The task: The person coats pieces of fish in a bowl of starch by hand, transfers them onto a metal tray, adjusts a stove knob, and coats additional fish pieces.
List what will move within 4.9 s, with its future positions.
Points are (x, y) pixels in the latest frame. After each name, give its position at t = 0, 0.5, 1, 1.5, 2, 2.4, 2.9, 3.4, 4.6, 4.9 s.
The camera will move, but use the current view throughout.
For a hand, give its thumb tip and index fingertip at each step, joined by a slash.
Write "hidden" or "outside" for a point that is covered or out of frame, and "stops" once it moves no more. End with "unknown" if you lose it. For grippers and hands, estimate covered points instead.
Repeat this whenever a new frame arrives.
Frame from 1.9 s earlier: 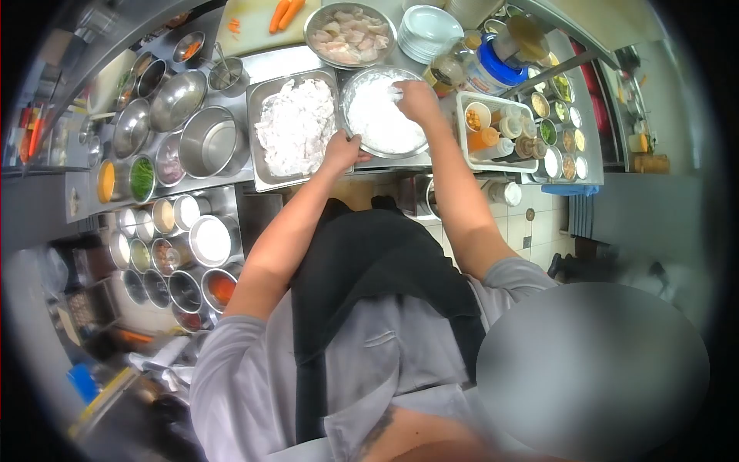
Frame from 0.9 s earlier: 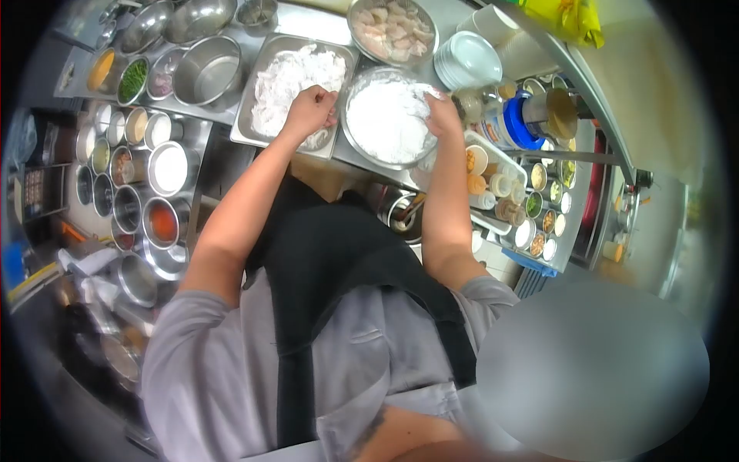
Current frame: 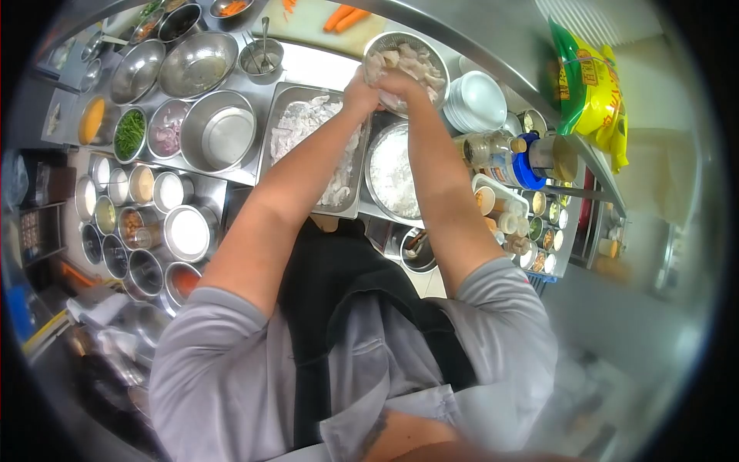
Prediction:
handful of fish pieces: hidden (411, 91) (432, 133) (412, 171) (413, 177) (406, 168) (405, 169) (396, 176) (410, 170) (409, 167)
left hand: (378, 83)/(372, 70) (375, 83)/(369, 72) (385, 87)/(367, 75) (386, 84)/(369, 70) (390, 83)/(367, 68) (377, 122)/(360, 100) (377, 186)/(363, 164) (372, 183)/(363, 159) stops
right hand: (366, 85)/(375, 70) (405, 68)/(394, 65) (427, 123)/(426, 111) (421, 168)/(425, 147) (423, 182)/(421, 153) (409, 199)/(419, 158) (415, 178)/(413, 144) (395, 176)/(396, 150) (430, 168)/(426, 144) (422, 161)/(430, 141)

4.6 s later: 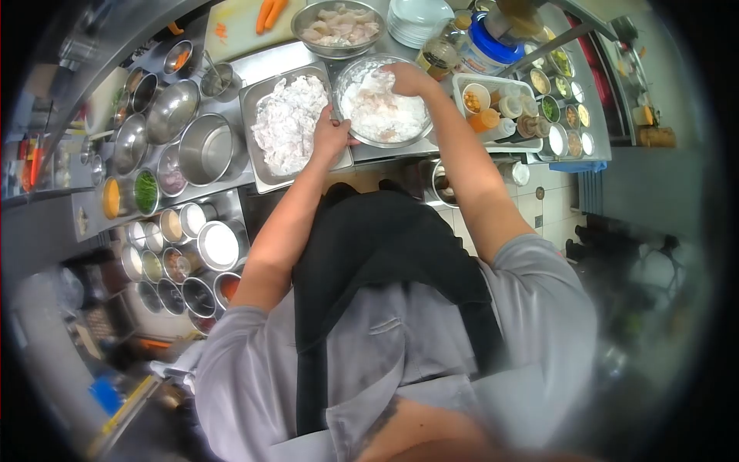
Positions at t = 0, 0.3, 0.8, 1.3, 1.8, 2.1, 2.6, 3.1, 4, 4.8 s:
handful of fish pieces: (379, 98) (378, 97) (374, 109) (369, 107) (376, 108) (371, 107) (369, 94) (366, 94) (375, 80) (297, 85)
right hand: (395, 87)/(381, 69) (383, 84)/(384, 65) (367, 108)/(370, 82) (375, 118)/(364, 86) (394, 108)/(375, 86) (388, 129)/(378, 91) (386, 102)/(377, 74) (383, 96)/(369, 77) (389, 80)/(377, 60) (309, 88)/(302, 71)

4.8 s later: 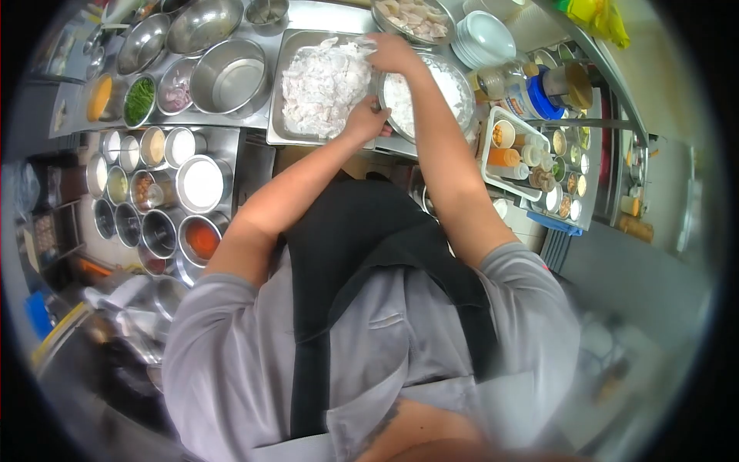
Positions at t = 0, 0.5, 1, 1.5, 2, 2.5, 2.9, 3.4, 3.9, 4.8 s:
starch-coated fish pieces: hidden (402, 93) (405, 96) (438, 86) (369, 40) (307, 60) (300, 55) (336, 46) hidden hidden
starch-coated fish piece: hidden hidden hidden hidden hidden hidden hidden hidden (411, 118) (426, 109)
left hand: (390, 111)/(380, 101) (389, 109)/(385, 95) (389, 109)/(379, 92) (388, 108)/(378, 90) (390, 111)/(380, 95) (404, 124)/(392, 102) (406, 124)/(395, 100) (389, 108)/(380, 95) stops
right hand: (369, 60)/(368, 39) (409, 107)/(408, 79) (410, 111)/(401, 83) (442, 100)/(442, 76) (374, 53)/(373, 28) (321, 73)/(309, 47) (312, 60)/(303, 37) (409, 67)/(401, 48) (419, 133)/(414, 108) (434, 115)/(420, 107)

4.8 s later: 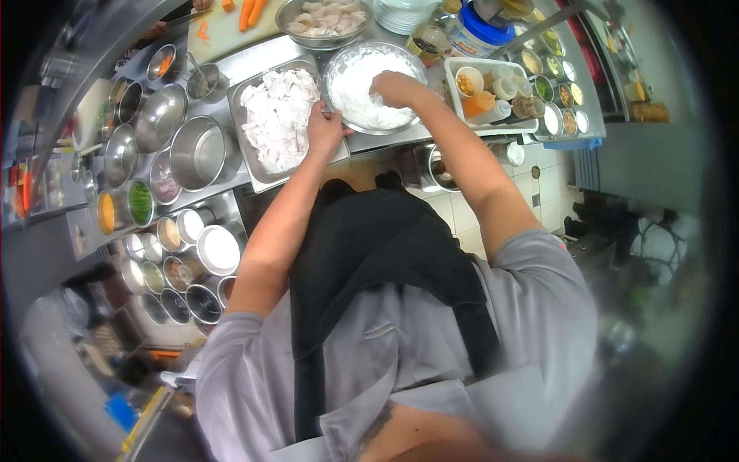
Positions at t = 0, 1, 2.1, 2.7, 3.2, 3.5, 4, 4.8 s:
starch-coated fish piece: (376, 97) (326, 71) hidden hidden hidden hidden hidden hidden
left hand: (340, 111)/(329, 103) (338, 111)/(329, 106) (347, 112)/(335, 109) (345, 111)/(332, 104) (344, 110)/(330, 104) (333, 102)/(317, 100) (306, 34)/(300, 41) (293, 30)/(287, 30)
right hand: (386, 99)/(371, 98) (343, 66)/(325, 58) (351, 90)/(338, 77) (378, 78)/(362, 71) (379, 75)/(368, 68) (379, 65)/(370, 57) (380, 57)/(373, 42) (335, 34)/(322, 5)

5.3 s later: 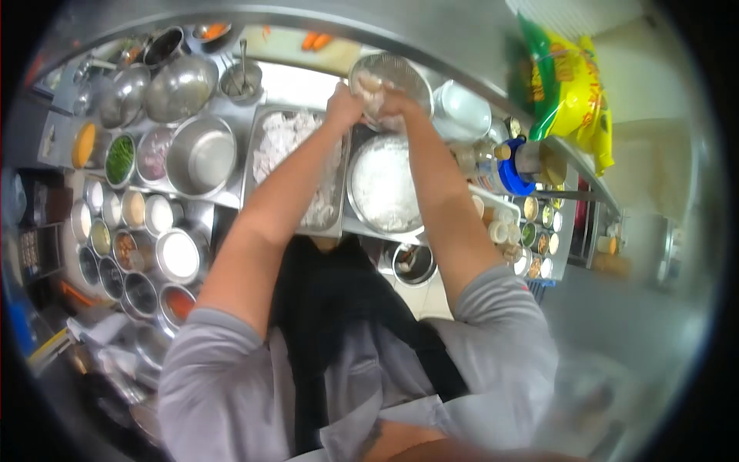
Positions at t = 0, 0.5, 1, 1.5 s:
handful of raw fish pieces: (375, 98) (378, 101) (420, 87) (398, 182)
left hand: (360, 96)/(351, 95) (358, 100)/(350, 97) (347, 139)/(339, 134) (351, 195)/(346, 187)
right hand: (376, 118)/(379, 93) (377, 98)/(383, 90) (416, 85)/(409, 76) (398, 184)/(406, 159)

